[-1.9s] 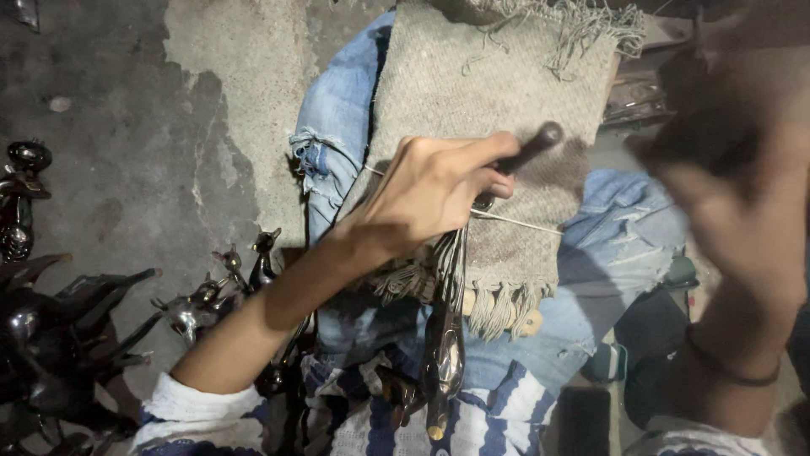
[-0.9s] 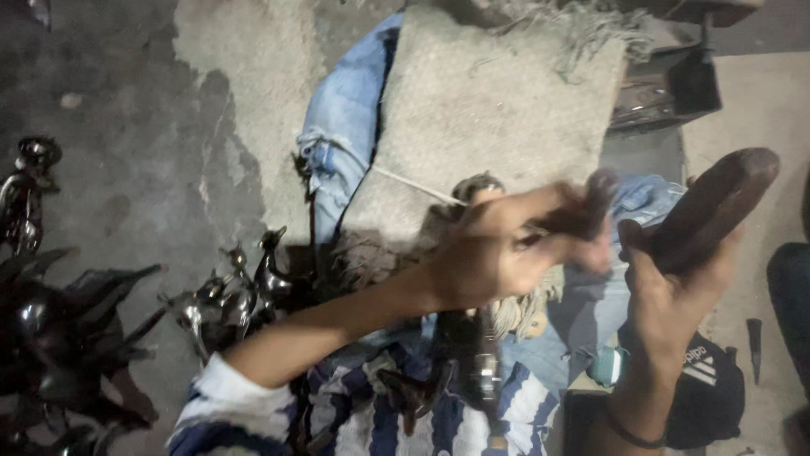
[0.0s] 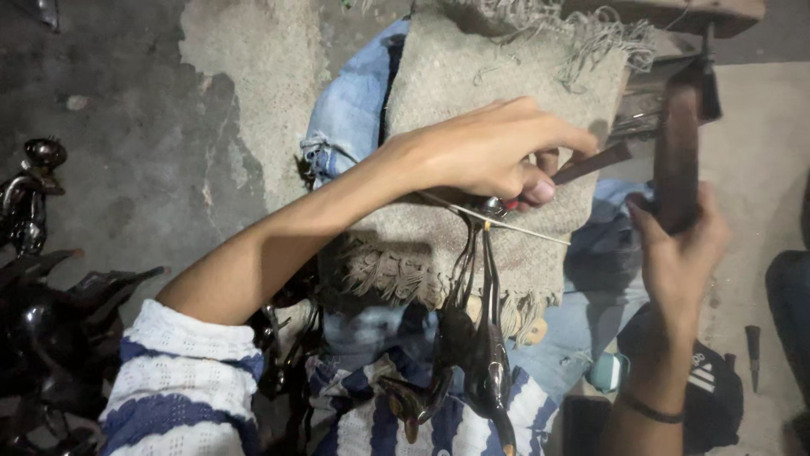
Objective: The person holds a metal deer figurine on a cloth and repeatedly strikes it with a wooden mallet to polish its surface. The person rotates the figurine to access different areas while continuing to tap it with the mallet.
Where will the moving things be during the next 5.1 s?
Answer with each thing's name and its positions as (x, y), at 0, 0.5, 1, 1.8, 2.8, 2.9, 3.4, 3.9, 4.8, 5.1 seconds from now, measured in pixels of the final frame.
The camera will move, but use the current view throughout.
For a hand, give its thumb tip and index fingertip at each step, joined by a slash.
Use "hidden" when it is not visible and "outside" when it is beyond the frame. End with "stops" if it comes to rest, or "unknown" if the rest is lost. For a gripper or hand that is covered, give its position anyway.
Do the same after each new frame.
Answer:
wooden mallet block: (677, 155) (727, 157) (772, 96) (685, 156) (742, 147) (780, 158) (663, 108) (611, 69) (675, 129) (678, 155)
dark metal chisel with red band: (580, 168) (575, 168) (536, 151) (558, 165) (552, 153) (552, 152) (527, 143) (490, 155) (520, 174) (525, 178)
left hand: (543, 191)/(591, 145) (541, 188)/(587, 146) (497, 171)/(534, 143) (498, 173)/(560, 153) (522, 176)/(554, 153) (523, 171)/(561, 149) (498, 161)/(534, 136) (482, 175)/(494, 162) (490, 178)/(523, 157) (498, 185)/(527, 175)
right hand: (635, 204)/(656, 200) (661, 197)/(723, 126) (709, 140)/(709, 88) (700, 201)/(739, 130) (713, 194)/(759, 143) (718, 185)/(762, 127) (671, 138)/(688, 71) (663, 120)/(638, 41) (694, 163)/(680, 101) (667, 192)/(664, 158)

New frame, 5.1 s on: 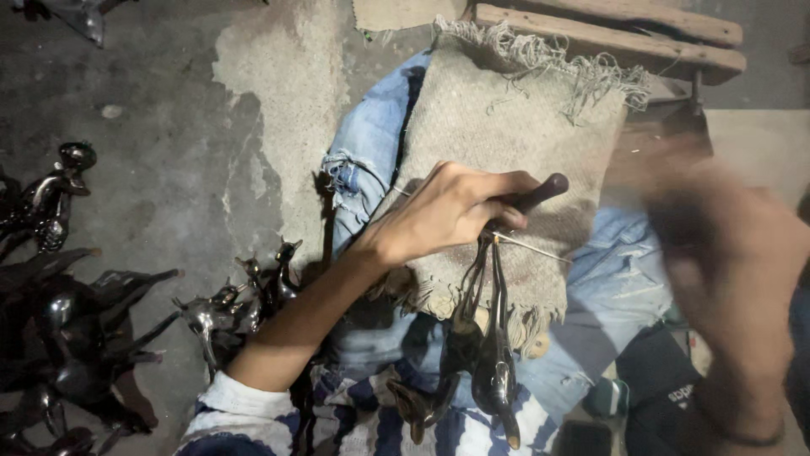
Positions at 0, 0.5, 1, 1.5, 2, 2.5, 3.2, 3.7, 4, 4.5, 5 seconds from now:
wooden mallet block: (671, 184) (658, 129) (582, 131) (545, 123) (559, 121) (470, 345) (700, 171) (747, 134) (700, 136) (638, 181) (683, 157)
dark metal chisel with red band: (532, 199) (512, 165) (508, 169) (486, 173) (449, 170) (493, 152) (578, 162) (572, 173) (566, 175) (559, 184) (571, 177)
shiny metal deer figurine: (478, 342) (478, 342) (478, 342) (478, 342) (478, 342) (459, 318) (457, 334) stops
left hand: (507, 205)/(534, 196) (507, 186)/(517, 178) (497, 184)/(511, 170) (488, 186)/(493, 186) (460, 185)/(464, 176) (504, 181)/(503, 159) (568, 187)/(576, 170) (540, 192)/(567, 168) (539, 195)/(568, 158) (549, 202)/(564, 178) (541, 183)/(575, 157)
right hand: (661, 217)/(658, 186) (651, 162)/(671, 100) (611, 150)/(602, 100) (607, 126)/(599, 91) (564, 186)/(558, 111) (522, 345)/(498, 287) (648, 219)/(668, 194) (658, 174)/(694, 115) (646, 182)/(696, 122) (623, 213)/(659, 156) (662, 184)/(705, 139)

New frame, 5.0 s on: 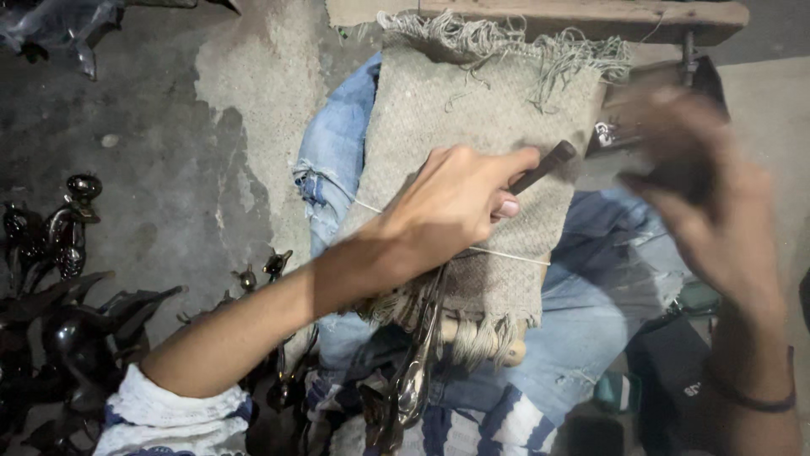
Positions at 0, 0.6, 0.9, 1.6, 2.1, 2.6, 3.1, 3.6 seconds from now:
wooden mallet block: (664, 139) (612, 155) (677, 112) (621, 104) (673, 100) (647, 123) (717, 47) (577, 130)
dark metal chisel with red band: (532, 175) (518, 172) (487, 160) (502, 161) (501, 169) (508, 163) (473, 157) (483, 168)
left hand: (498, 185)/(535, 152) (496, 195)/(513, 161) (485, 185)/(496, 163) (491, 189)/(504, 156) (493, 191)/(509, 164) (494, 188)/(518, 144) (481, 181)/(484, 165) (473, 193)/(484, 169)
right hand: (642, 171)/(690, 116) (633, 209)/(634, 133) (632, 172)/(671, 106) (627, 144)/(630, 66) (636, 157)/(675, 76) (611, 174)/(632, 96) (644, 104)/outside (617, 158)/(617, 105)

